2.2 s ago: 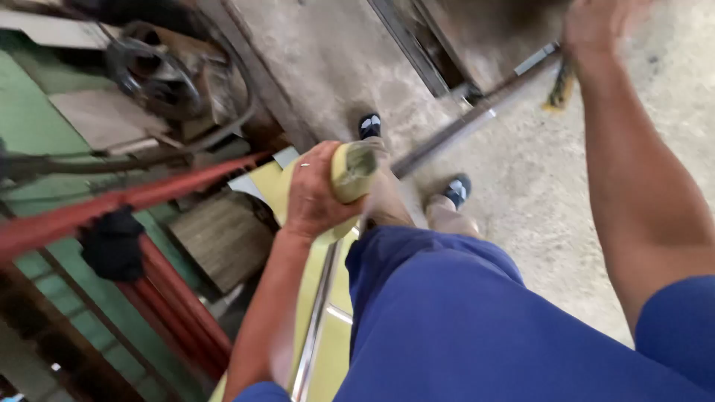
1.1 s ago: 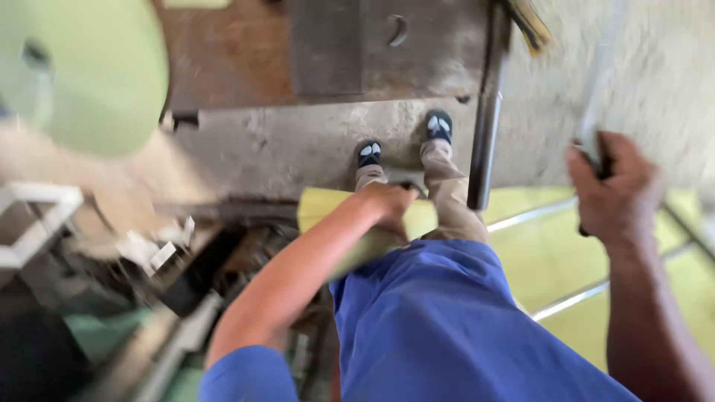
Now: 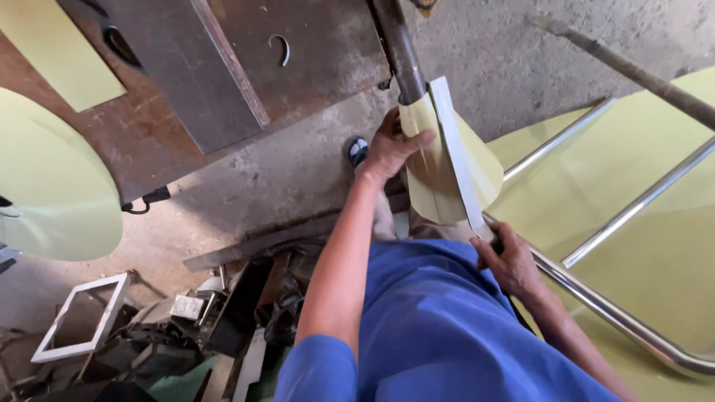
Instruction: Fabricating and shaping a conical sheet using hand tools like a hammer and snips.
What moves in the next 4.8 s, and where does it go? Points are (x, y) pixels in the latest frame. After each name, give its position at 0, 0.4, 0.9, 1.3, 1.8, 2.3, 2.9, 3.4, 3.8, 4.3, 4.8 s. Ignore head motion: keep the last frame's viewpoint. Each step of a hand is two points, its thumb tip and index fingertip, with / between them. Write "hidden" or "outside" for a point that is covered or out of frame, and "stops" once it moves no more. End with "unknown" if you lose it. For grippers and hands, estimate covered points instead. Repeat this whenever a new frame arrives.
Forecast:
tall yellow-green sheet metal cone: (445, 162) (430, 161) (429, 159) (436, 146) (434, 136) (436, 132) (434, 124) (430, 140) (435, 132) (437, 129) (434, 134)
flat steel bar with black handle: (459, 168) (469, 148) (450, 144) (469, 134) (513, 139) (464, 157) (550, 131) (452, 137) (519, 140) (486, 127) (489, 130)
left hand: (433, 130)/(427, 107) (426, 117)/(422, 93) (404, 127)/(412, 104) (388, 147)/(410, 150) (382, 152)/(403, 153) (382, 153)/(402, 151) (388, 157)/(387, 157) (392, 188)/(371, 150) (403, 173)/(392, 148) stops
right hand: (477, 235)/(489, 223) (472, 224)/(484, 225) (460, 226)/(472, 231) (467, 223)/(482, 230) (477, 230)/(492, 246) (481, 225)/(492, 240) (479, 212)/(492, 227) (459, 211)/(479, 223) (482, 236)/(489, 243) (488, 219)/(489, 224) (476, 226)/(487, 239)

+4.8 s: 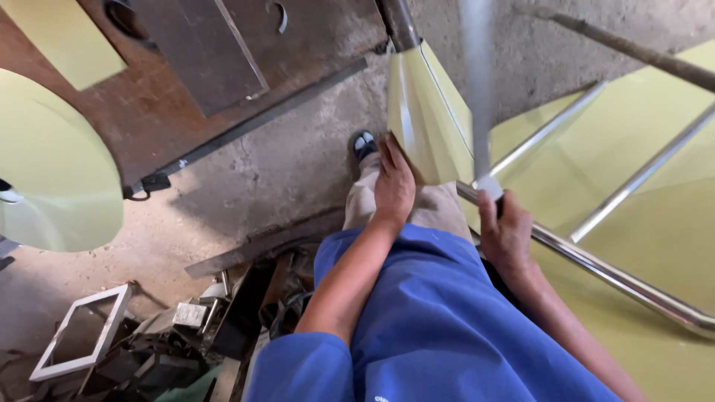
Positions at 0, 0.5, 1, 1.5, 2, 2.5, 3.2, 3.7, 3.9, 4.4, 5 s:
tall yellow-green sheet metal cone: (428, 117) (429, 121) (421, 110) (416, 119) (429, 122) (418, 113) (433, 104) (416, 112) (410, 108) (422, 105) (408, 112)
flat steel bar with black handle: (480, 112) (431, 129) (524, 105) (440, 124) (434, 131) (438, 118) (435, 115) (465, 114) (448, 89) (435, 112) (503, 95)
left hand: (400, 164)/(386, 137) (397, 166)/(386, 140) (392, 165)/(383, 135) (392, 166)/(382, 137) (388, 168)/(379, 135) (392, 159)/(381, 132) (396, 162)/(383, 132) (408, 162)/(392, 133) (406, 158)/(390, 127) (387, 159)/(372, 124) (390, 161)/(374, 133)
right hand: (476, 198)/(488, 212) (461, 197)/(475, 211) (474, 197)/(484, 210) (455, 192)/(471, 209) (450, 191)/(466, 207) (451, 192)/(467, 209) (446, 188)/(465, 204) (461, 191)/(473, 209) (453, 190)/(469, 208) (449, 188)/(467, 204) (459, 183)/(472, 201)

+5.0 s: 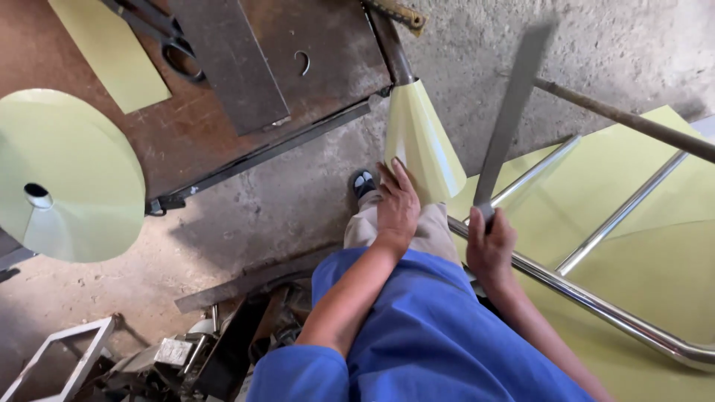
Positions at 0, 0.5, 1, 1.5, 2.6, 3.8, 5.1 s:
flat steel bar with black handle: (505, 134) (456, 149) (502, 130) (454, 152) (499, 125) (448, 158) (451, 167)
right hand: (467, 206)/(477, 225) (461, 213)/(475, 232) (466, 216)/(477, 232) (462, 218)/(477, 235) (473, 223)/(482, 240) (467, 216)/(478, 228) (469, 219)/(477, 233)

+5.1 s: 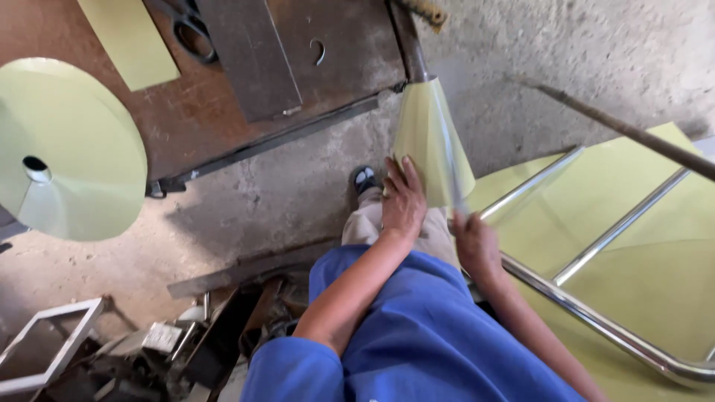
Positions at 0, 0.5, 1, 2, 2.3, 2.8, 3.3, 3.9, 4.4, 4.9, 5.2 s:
tall yellow-green sheet metal cone: (431, 145) (428, 138) (430, 141) (427, 144) (433, 151) (424, 146) (428, 147) (417, 147) (422, 149) (417, 154) (424, 148)
flat steel bar with black handle: (451, 162) (515, 132) (483, 209) (536, 145) (433, 168) (449, 156) (434, 160) (451, 141) (535, 189) (442, 163) (447, 153)
left hand: (409, 188)/(401, 160) (404, 184)/(396, 154) (407, 188)/(395, 159) (412, 189)/(403, 162) (399, 193)/(387, 165) (413, 187)/(402, 160) (402, 191)/(393, 162) stops
right hand: (468, 215)/(475, 230) (475, 214)/(486, 234) (474, 213)/(477, 231) (469, 212)/(479, 231) (448, 214)/(465, 231) (460, 216)/(472, 236) (451, 217)/(467, 234) (458, 207)/(473, 226) (486, 210)/(489, 228) (464, 214)/(473, 228) (456, 222)/(472, 240)

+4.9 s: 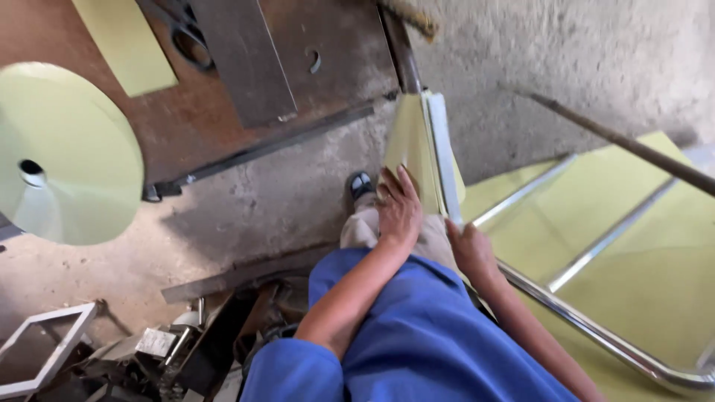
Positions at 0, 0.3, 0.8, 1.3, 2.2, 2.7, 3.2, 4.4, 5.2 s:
tall yellow-green sheet metal cone: (421, 156) (428, 150) (417, 163) (443, 217) (526, 272) (538, 208) (519, 276) (518, 243) (550, 245)
flat steel bar with black handle: (446, 165) (452, 156) (434, 117) (331, 46) stops
left hand: (407, 194)/(398, 166) (403, 193)/(395, 164) (405, 199)/(396, 171) (414, 259)/(402, 208) (502, 283)/(503, 241) (508, 253)/(535, 185) (511, 222)/(502, 207) (489, 189)/(504, 199) (525, 250)/(526, 193)
right hand: (466, 218)/(475, 232) (458, 226)/(474, 244) (445, 189)/(464, 206) (454, 141)/(468, 130) (543, 279)/(545, 236) (536, 263)/(562, 186) (520, 229)/(499, 217) (585, 233)/(560, 220) (560, 210)/(548, 202)

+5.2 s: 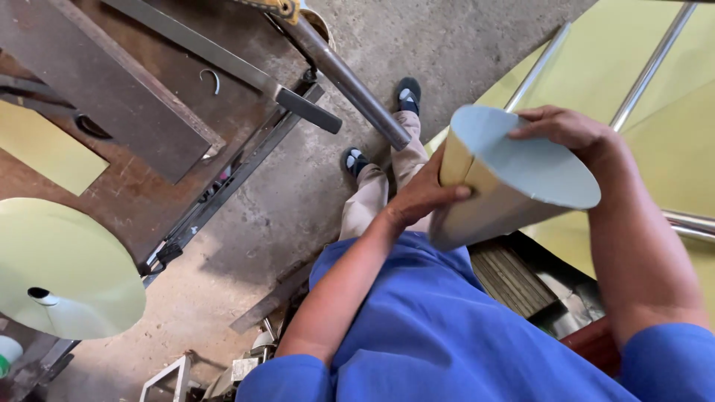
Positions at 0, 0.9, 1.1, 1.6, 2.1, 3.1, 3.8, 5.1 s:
tall yellow-green sheet metal cone: (508, 179) (238, 249) (209, 308) (80, 335) (79, 319) outside outside (39, 151)
black-handled tin snips: (56, 103) (56, 103) (56, 103) hidden hidden (80, 136) (23, 158) (49, 240)
left hand: (470, 202)/(464, 135) (141, 290)/(168, 247) (112, 335)/(164, 272) (41, 383)/outside (47, 370)/outside outside (18, 205)/(20, 196) (82, 180)/(90, 211)
right hand: (511, 135)/(501, 128) (274, 185)/(243, 167) (218, 265)/(186, 237) (127, 349)/(98, 248) (132, 342)/(121, 244) (121, 183)/(97, 157) (28, 199)/(47, 169) (94, 276)/(130, 258)

